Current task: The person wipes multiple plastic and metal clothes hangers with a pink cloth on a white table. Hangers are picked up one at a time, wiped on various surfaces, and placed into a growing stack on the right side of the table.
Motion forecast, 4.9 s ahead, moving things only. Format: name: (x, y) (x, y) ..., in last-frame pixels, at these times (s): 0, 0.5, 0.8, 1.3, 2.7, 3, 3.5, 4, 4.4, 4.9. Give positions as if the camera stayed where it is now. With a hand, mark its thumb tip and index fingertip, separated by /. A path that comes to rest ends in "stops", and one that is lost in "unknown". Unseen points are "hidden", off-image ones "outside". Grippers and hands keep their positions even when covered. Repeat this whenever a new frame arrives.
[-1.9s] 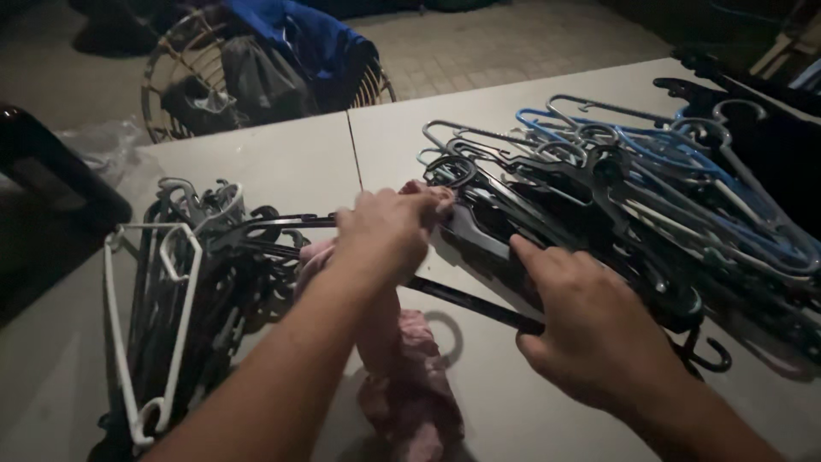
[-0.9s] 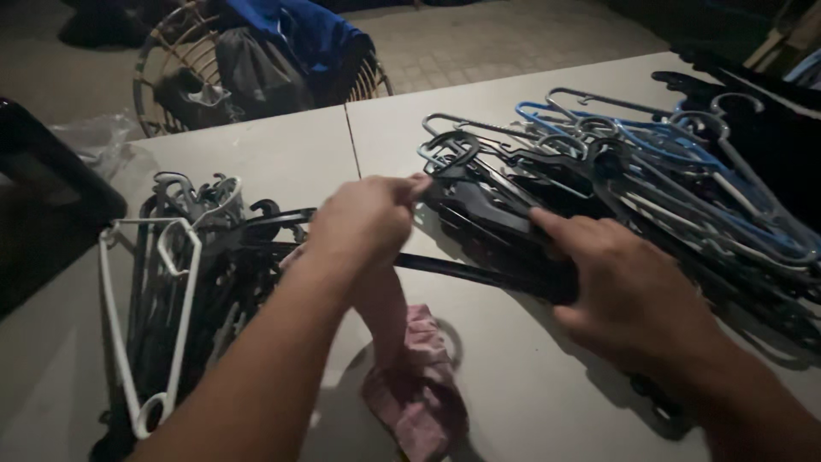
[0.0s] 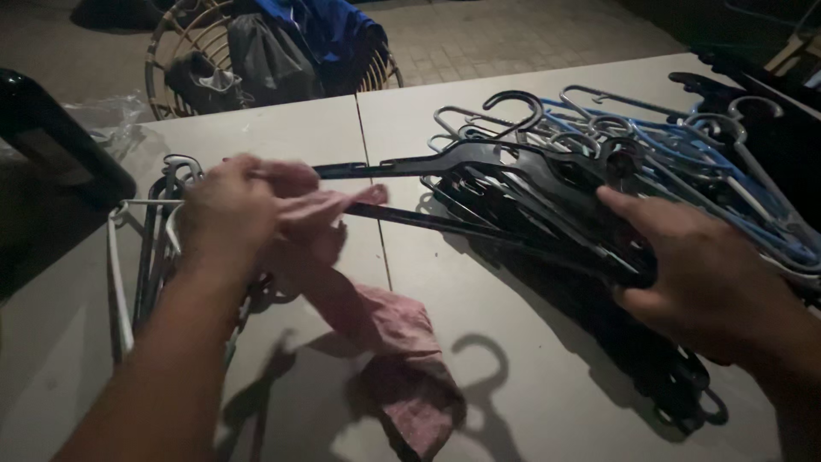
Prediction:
black plastic hanger: (468, 169) (441, 166) (444, 172) (449, 175) (439, 186) (450, 175) (458, 172) (457, 166) (442, 173) (470, 121)
pink cloth: (366, 314) (386, 333) (389, 334) (389, 339) (400, 353) (353, 306) (344, 342) (336, 334) (375, 337) (425, 348)
left hand: (259, 181)/(268, 175) (377, 177)/(378, 171) (377, 180)/(371, 173) (371, 207)/(377, 195) (371, 244)/(372, 252) (261, 156)/(251, 171) (284, 200)/(287, 182) (256, 210)/(266, 184) (486, 277)/(486, 254) (473, 225)/(484, 203)
right hand: (615, 292)/(609, 188) (569, 299)/(558, 191) (568, 304)/(557, 195) (582, 293)/(570, 188) (542, 283)/(537, 200) (562, 287)/(566, 202) (583, 295)/(581, 200) (585, 292)/(583, 199) (533, 285)/(540, 198) (485, 249)/(516, 166)

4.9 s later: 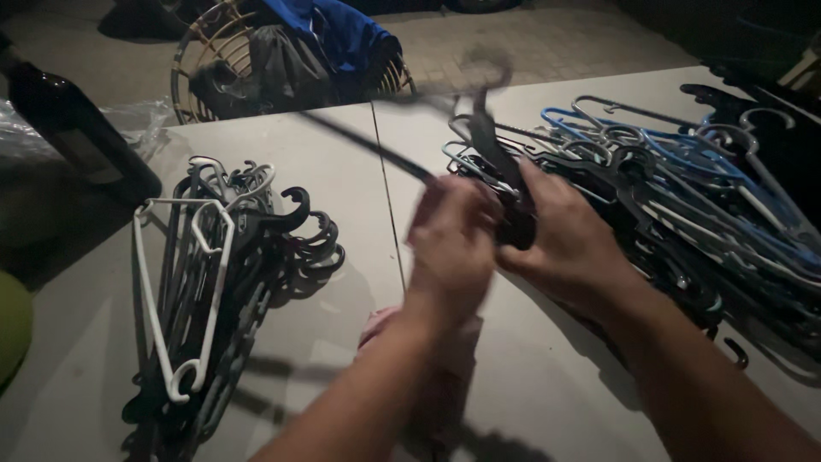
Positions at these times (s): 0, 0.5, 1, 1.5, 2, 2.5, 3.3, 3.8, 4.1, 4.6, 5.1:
black plastic hanger: (472, 128) (485, 108) (480, 100) (540, 161) (597, 153) (613, 161) (622, 192) (637, 205) (624, 206) (496, 235) (485, 258)
pink cloth: (430, 340) (433, 342) (394, 307) (375, 316) (379, 344) (395, 335) (390, 347) (365, 327) (413, 330) (366, 320) (388, 334)
left hand: (475, 224)/(485, 203) (480, 237)/(488, 221) (389, 201)/(398, 191) (379, 221)/(393, 220) (362, 202)/(375, 194) (385, 251)/(400, 205) (394, 224)/(402, 213) (308, 162)/(330, 184) (387, 201)/(393, 200) (272, 166)/(267, 160) (309, 208)/(295, 199)
right hand: (487, 248)/(515, 170) (513, 168)/(496, 175) (452, 169)/(496, 86) (489, 239)/(441, 188) (499, 210)/(441, 149) (500, 219)/(447, 166) (493, 246)/(459, 188) (512, 245)/(470, 184) (467, 261)/(451, 183) (575, 277)/(541, 165) (531, 278)/(488, 172)

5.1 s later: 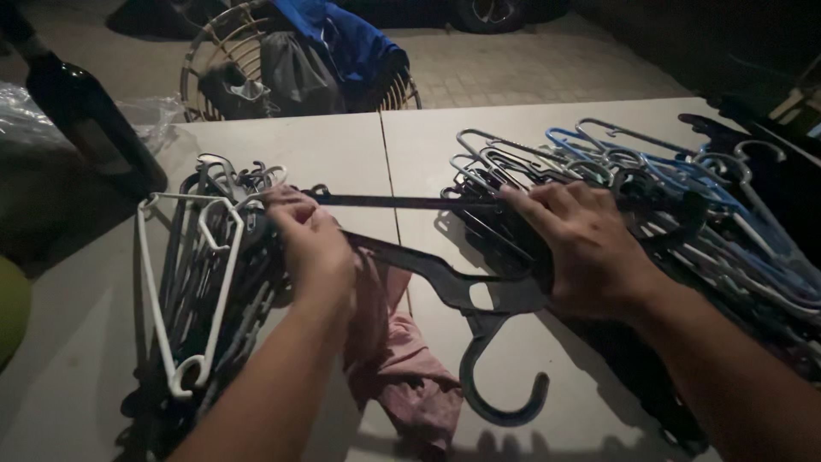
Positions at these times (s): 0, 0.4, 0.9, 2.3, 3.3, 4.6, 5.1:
black plastic hanger: (494, 269) (521, 251) (499, 257) (507, 210) (608, 177) (556, 202) (556, 202)
pink cloth: (391, 340) (354, 321) (387, 344) (436, 333) (411, 338) (372, 326) (370, 305)
white plastic hanger: (190, 280) (190, 280) (190, 280) (190, 280) (190, 280) (157, 273) (181, 207)
left hand: (319, 210)/(306, 200) (266, 185)/(269, 182) (392, 240)/(403, 236) (410, 235)/(418, 221) (387, 268)/(394, 247) (197, 294)/(196, 300) (239, 238)/(239, 247)
right hand: (539, 292)/(502, 185) (541, 290)/(545, 183) (517, 285)/(525, 184) (543, 245)/(565, 166) (630, 203)/(639, 228) (382, 265)/(361, 255) (376, 228)/(358, 217)

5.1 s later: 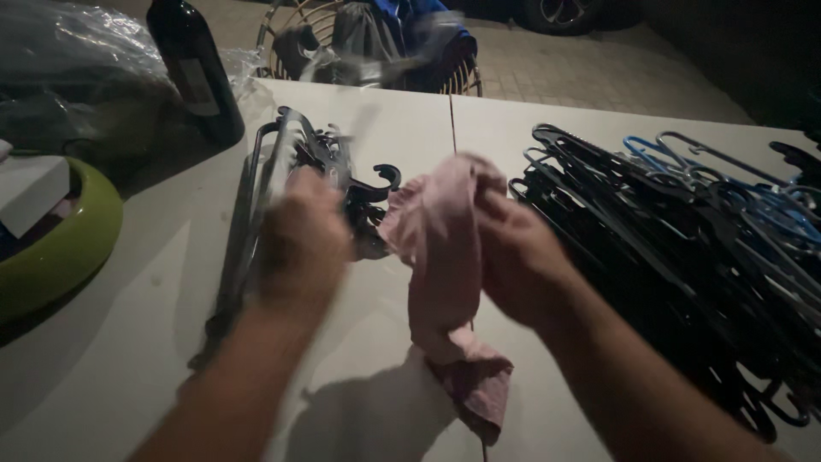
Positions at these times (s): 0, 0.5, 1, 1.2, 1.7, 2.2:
pink cloth: (445, 276) (502, 252) (492, 255) (515, 248) (504, 237) (513, 253)
white plastic hanger: (321, 148) (481, 166) (519, 140) (559, 116) (492, 88) (540, 135)
left hand: (329, 191)/(326, 200) (507, 241)/(488, 217) (498, 265)/(478, 238) (501, 289)/(475, 247) (435, 235)/(445, 189) (462, 270)/(467, 230)
right hand: (468, 201)/(443, 190) (501, 150)/(486, 181) (481, 183)/(456, 194) (531, 131)/(509, 165) (525, 154)/(501, 147) (530, 159)/(504, 170)

